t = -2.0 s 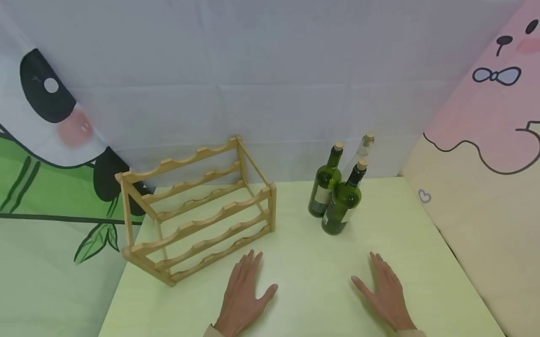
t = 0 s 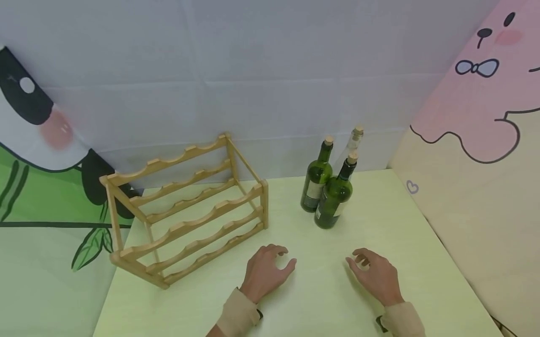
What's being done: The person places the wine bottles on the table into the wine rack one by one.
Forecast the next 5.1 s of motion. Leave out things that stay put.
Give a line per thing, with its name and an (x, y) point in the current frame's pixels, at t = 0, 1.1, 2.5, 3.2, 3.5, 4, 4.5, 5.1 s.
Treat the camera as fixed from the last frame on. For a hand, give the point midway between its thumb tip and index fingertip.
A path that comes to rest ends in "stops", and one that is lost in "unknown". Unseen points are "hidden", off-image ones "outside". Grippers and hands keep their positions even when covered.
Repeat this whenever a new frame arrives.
left hand: (284, 255) (294, 244) (303, 243) stops
right hand: (341, 257) (348, 221) (331, 169) (328, 168) (328, 168) (329, 166) (333, 167) (343, 170)

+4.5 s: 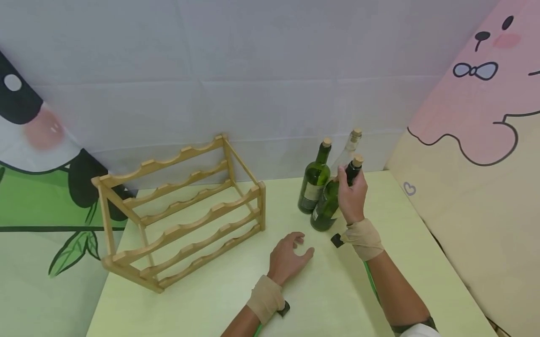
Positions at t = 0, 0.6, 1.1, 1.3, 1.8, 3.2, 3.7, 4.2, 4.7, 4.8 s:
green wine bottle with dark label: (332, 199) (334, 203) (334, 206) (335, 208) (335, 212) (329, 224) (328, 224) (327, 225) stops
right hand: (332, 169) (341, 172) (345, 173) (347, 175) (349, 179) (348, 193) (345, 196) stops

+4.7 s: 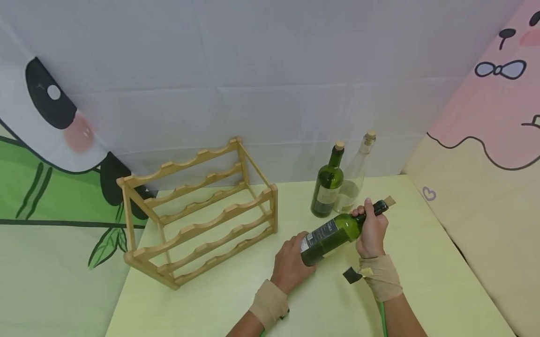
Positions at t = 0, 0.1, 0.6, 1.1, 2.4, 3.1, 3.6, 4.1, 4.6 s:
green wine bottle with dark label: (338, 232) (338, 232) (336, 235) (336, 235) (333, 239) (331, 239) stops
left hand: (304, 247) (304, 248) (300, 251) (299, 252) (295, 253) (292, 253) stops
right hand: (358, 202) (358, 203) (357, 205) (357, 207) (356, 213) (353, 215) (352, 216) (351, 218) (357, 220)

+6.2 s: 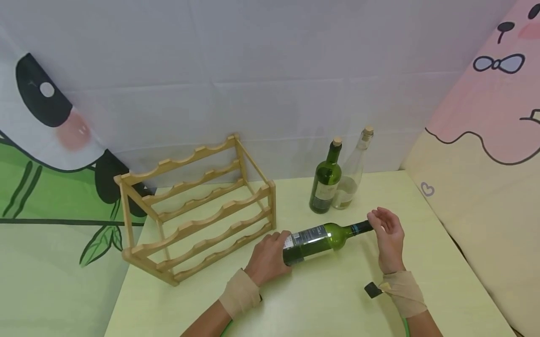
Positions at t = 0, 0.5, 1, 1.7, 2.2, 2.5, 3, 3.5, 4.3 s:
right hand: (366, 212) (363, 211) (362, 210) (354, 214) (353, 216) (351, 219) (347, 222) (345, 224) (342, 231)

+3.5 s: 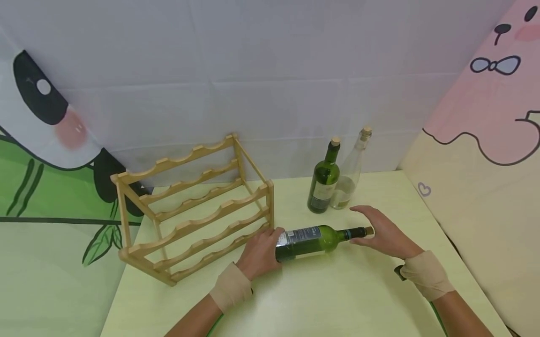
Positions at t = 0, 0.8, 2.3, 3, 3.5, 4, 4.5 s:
right hand: (343, 224) (340, 231) (333, 240) (333, 242) (333, 247) stops

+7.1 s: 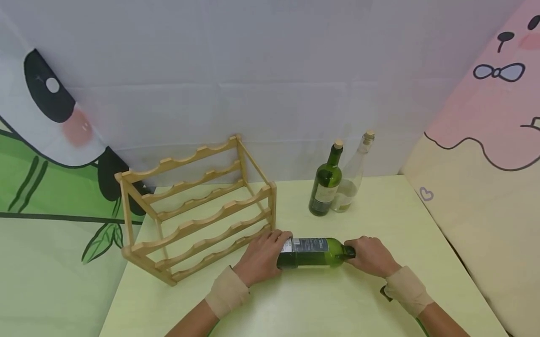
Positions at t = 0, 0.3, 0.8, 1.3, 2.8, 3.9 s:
green wine bottle with dark label: (322, 252) (322, 254) (322, 256) (313, 253) (312, 249) (308, 250)
left hand: (280, 252) (282, 253) (283, 254) (249, 253) (110, 200) (132, 204)

